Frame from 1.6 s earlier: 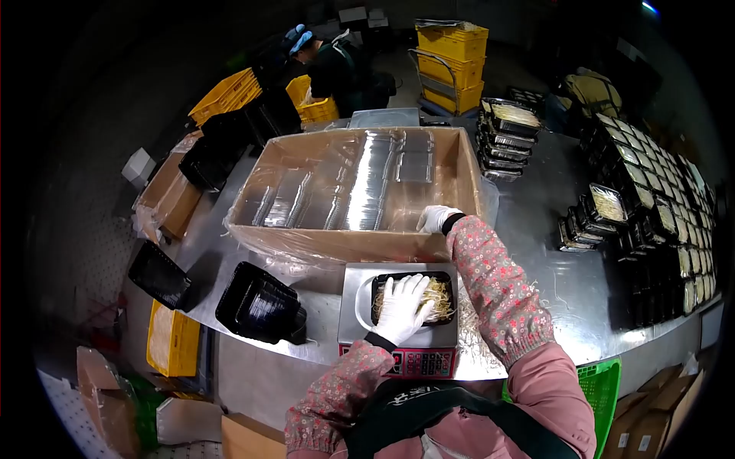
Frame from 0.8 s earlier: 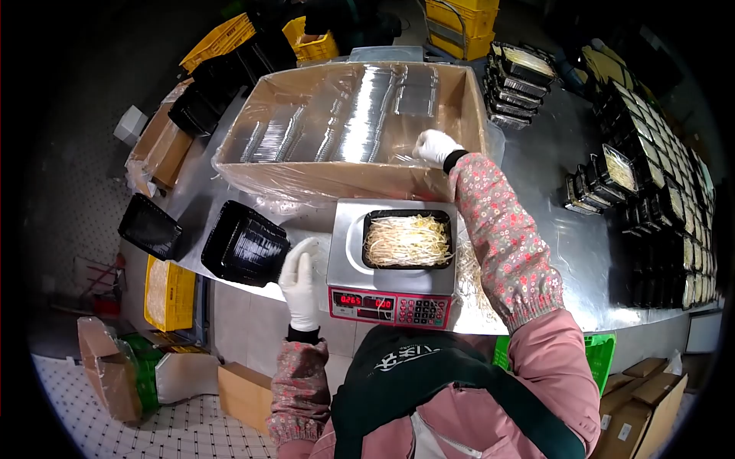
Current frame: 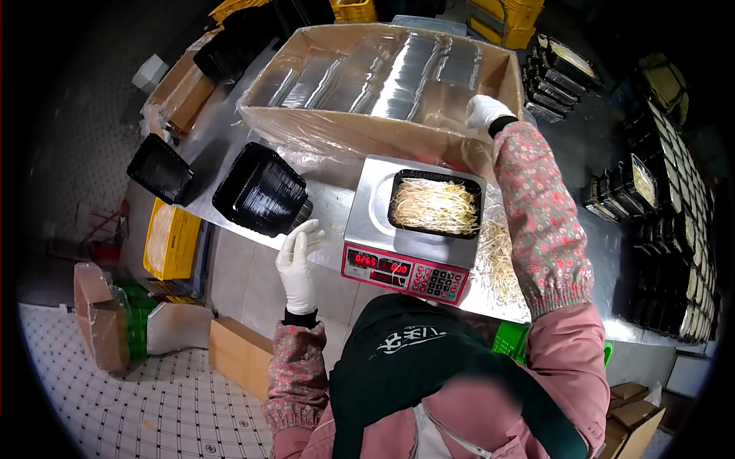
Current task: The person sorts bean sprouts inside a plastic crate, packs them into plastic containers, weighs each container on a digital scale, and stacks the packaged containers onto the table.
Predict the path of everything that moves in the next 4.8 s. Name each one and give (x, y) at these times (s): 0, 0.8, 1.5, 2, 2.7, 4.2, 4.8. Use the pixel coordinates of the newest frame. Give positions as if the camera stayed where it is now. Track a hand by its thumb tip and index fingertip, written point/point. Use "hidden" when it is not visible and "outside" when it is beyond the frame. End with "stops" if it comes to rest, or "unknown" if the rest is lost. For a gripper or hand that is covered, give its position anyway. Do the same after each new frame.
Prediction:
black plastic tray of bean sprouts: (435, 204) (435, 204) (435, 204) (435, 204) (431, 199) (437, 213) (663, 181)
clear plastic lid: (448, 109) (447, 197) (458, 197) (447, 201) (431, 196) (439, 212) (665, 179)
left hand: (301, 233)/(313, 223) (410, 172)/(418, 157) (417, 178)/(418, 160) (411, 203)/(394, 161) (403, 168)/(404, 163) (419, 223)/(417, 236) (448, 218)/(449, 227)
right hand: (469, 123)/(470, 116) (468, 236)/(476, 225) (516, 215)/(519, 214) (507, 204)/(518, 173) (469, 181)/(466, 180) (455, 194)/(454, 188) (673, 198)/(676, 200)

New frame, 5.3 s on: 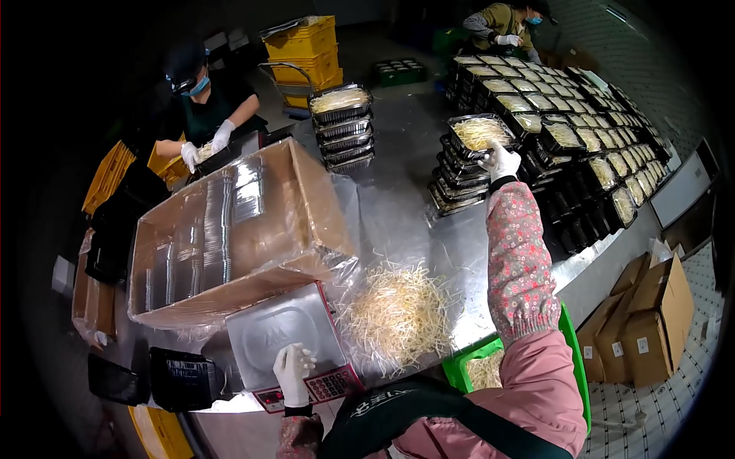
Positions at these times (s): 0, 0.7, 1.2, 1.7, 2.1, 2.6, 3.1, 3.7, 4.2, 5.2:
black plastic tray: (172, 378) (172, 378) (165, 375) (160, 355) (265, 318) stops
left hand: (290, 346)/(298, 347) (355, 337)/(344, 312) (175, 388)/(161, 387) (179, 387)/(176, 388) (272, 360)/(260, 341) (389, 337)/(393, 284) (377, 318)/(370, 307) (405, 323)/(407, 276) (398, 309)/(393, 295) (385, 328)/(391, 327)
right hand: (490, 138)/(499, 144) (468, 259)/(472, 247) (425, 295)/(426, 281) (454, 309)/(454, 297) (464, 344)/(494, 327) (414, 328)/(397, 279) (429, 297)/(422, 280) (422, 316)/(413, 264) (445, 298)/(446, 294) (403, 346)/(406, 285)

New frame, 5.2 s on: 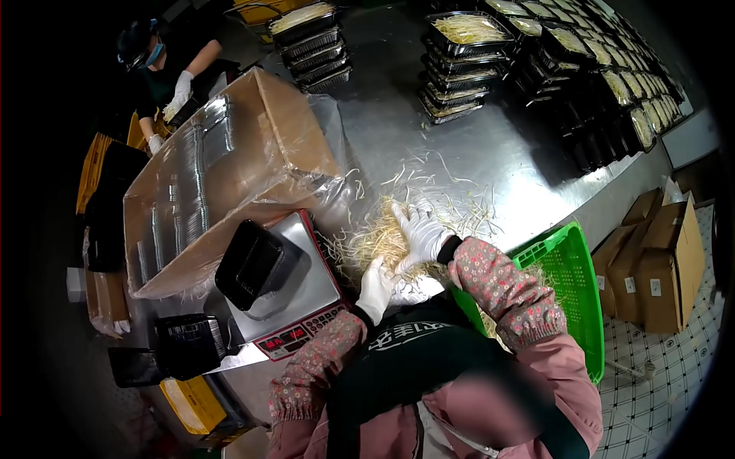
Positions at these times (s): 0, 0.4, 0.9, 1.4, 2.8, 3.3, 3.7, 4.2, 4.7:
black plastic tray: (250, 265) (250, 265) (248, 263) (263, 230) (263, 279) stops
bunch of bean sprouts: (385, 241) (387, 225) (386, 213) (324, 221) (265, 281) (252, 291) (252, 291) (252, 291) (262, 286)
small bunch of bean sprouts: hidden hidden hidden hidden hidden (371, 220) (228, 256) (237, 281) hidden
left hand: (380, 254)/(388, 252) (357, 280)/(363, 263) (237, 293)/(235, 292) (284, 244)/(262, 211) (259, 290)/(244, 270) (204, 320)/(192, 299) (234, 338)/(201, 310) (262, 335)/(212, 299) (275, 296)/(249, 267)
right hand: (401, 273)/(399, 202) (404, 246)/(403, 192) (407, 231)/(412, 175) (340, 232)/(337, 213) (290, 265)/(293, 259) (379, 216)/(384, 208) (242, 252)/(241, 242) (247, 284)/(231, 260) (256, 289)/(258, 272)

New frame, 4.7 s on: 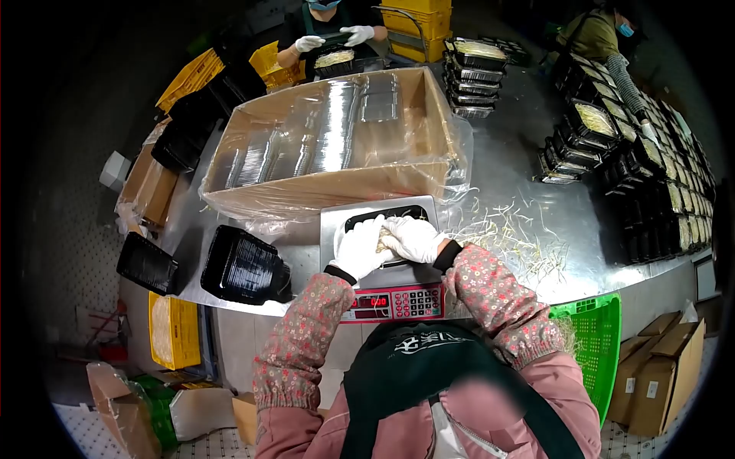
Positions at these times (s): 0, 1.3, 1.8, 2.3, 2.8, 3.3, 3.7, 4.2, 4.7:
loose bean sprouts: (505, 235) (505, 235) (505, 235) (505, 235) (487, 231) (521, 232) (525, 242) (560, 238) (539, 243)
left hand: (393, 253)/(380, 217) (390, 237)/(390, 222) (359, 230)/(356, 212) (340, 262)/(338, 248) (352, 271)/(352, 258) (499, 298)/(497, 250) (482, 255)/(503, 217) (500, 265)/(502, 256) (488, 267)/(496, 246)
right hand: (385, 237)/(387, 225) (391, 240)/(394, 222) (567, 248)/(583, 255) (543, 202)/(562, 200) (435, 261)/(430, 228) (517, 272)/(518, 237) (510, 262)/(513, 228) (532, 245)/(532, 242) (514, 269)/(516, 246)

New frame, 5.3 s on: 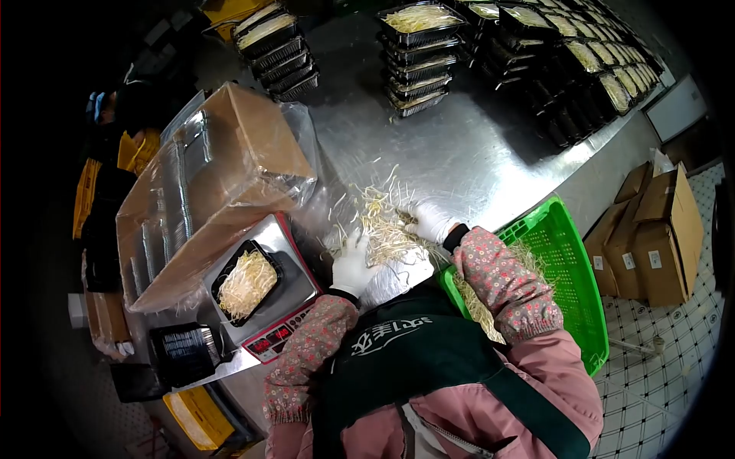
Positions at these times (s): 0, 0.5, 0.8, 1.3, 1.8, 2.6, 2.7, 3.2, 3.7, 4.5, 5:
loose bean sprouts: (385, 226) (384, 223) (385, 221) (373, 232) (365, 237) (315, 250) stops
small bunch of bean sprouts: hidden hidden hidden hidden (394, 220) (343, 221) (294, 229) (231, 284) hidden hidden hidden
left hand: (380, 268)/(370, 240) (363, 249)/(359, 251) (379, 253)/(379, 244) (372, 275)/(364, 261) (370, 325)/(370, 310) (239, 354)/(232, 343) (217, 344)/(209, 331) (223, 313)/(205, 301) (229, 296)/(216, 281) (249, 283)/(238, 268) (240, 286)/(224, 270)
right hand: (406, 231)/(397, 208) (418, 227)/(416, 224) (410, 219)/(414, 213) (401, 240)/(400, 220) (400, 225)/(404, 217) (359, 228)/(359, 221) (311, 235)/(308, 226) (245, 289)/(231, 279) (230, 306)/(219, 291) (234, 293)/(237, 268) (195, 252)/(194, 229)

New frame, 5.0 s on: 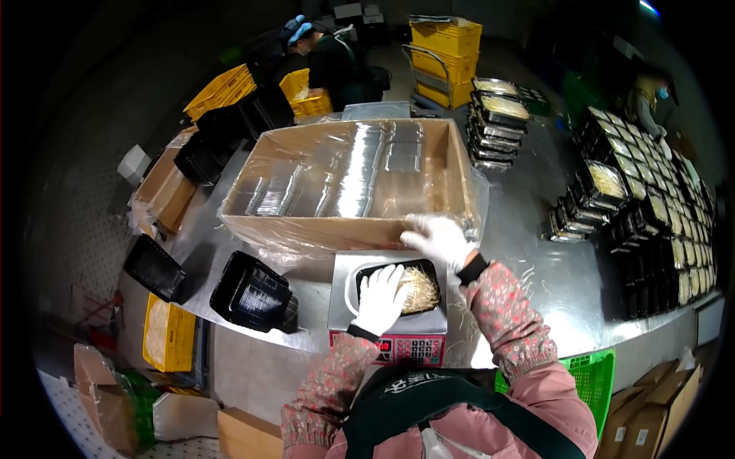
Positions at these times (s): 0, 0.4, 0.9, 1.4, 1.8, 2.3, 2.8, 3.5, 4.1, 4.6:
black plastic tray: (397, 288) (397, 288) (397, 288) (397, 288) (400, 293) (401, 295) (397, 288) (412, 295) (578, 261) (578, 257)
bunch of bean sprouts: (405, 289) (405, 289) (405, 289) (405, 289) (399, 293) (400, 297) (397, 289) (412, 295) (579, 260) (578, 257)
clear plastic lid: (403, 155) (399, 150) (367, 161) (395, 288) (400, 292) (402, 296) (398, 287) (416, 295) (580, 259) (578, 256)
left hand: (406, 290)/(400, 269) (346, 310)/(341, 293) (284, 291)/(316, 278) (372, 317)/(352, 280) (362, 277)/(363, 270) (361, 300)/(357, 291) (364, 308)/(363, 312) (396, 310)/(397, 324) (382, 284)/(376, 275) (451, 287)/(445, 265)
right hand: (405, 239)/(408, 220) (404, 175)/(402, 160) (404, 156)/(398, 148) (432, 281)/(428, 249) (423, 265)/(424, 260) (433, 286)/(442, 285) (430, 297)/(440, 303) (425, 278)/(424, 281) (576, 268)/(574, 267) (515, 286)/(524, 272)

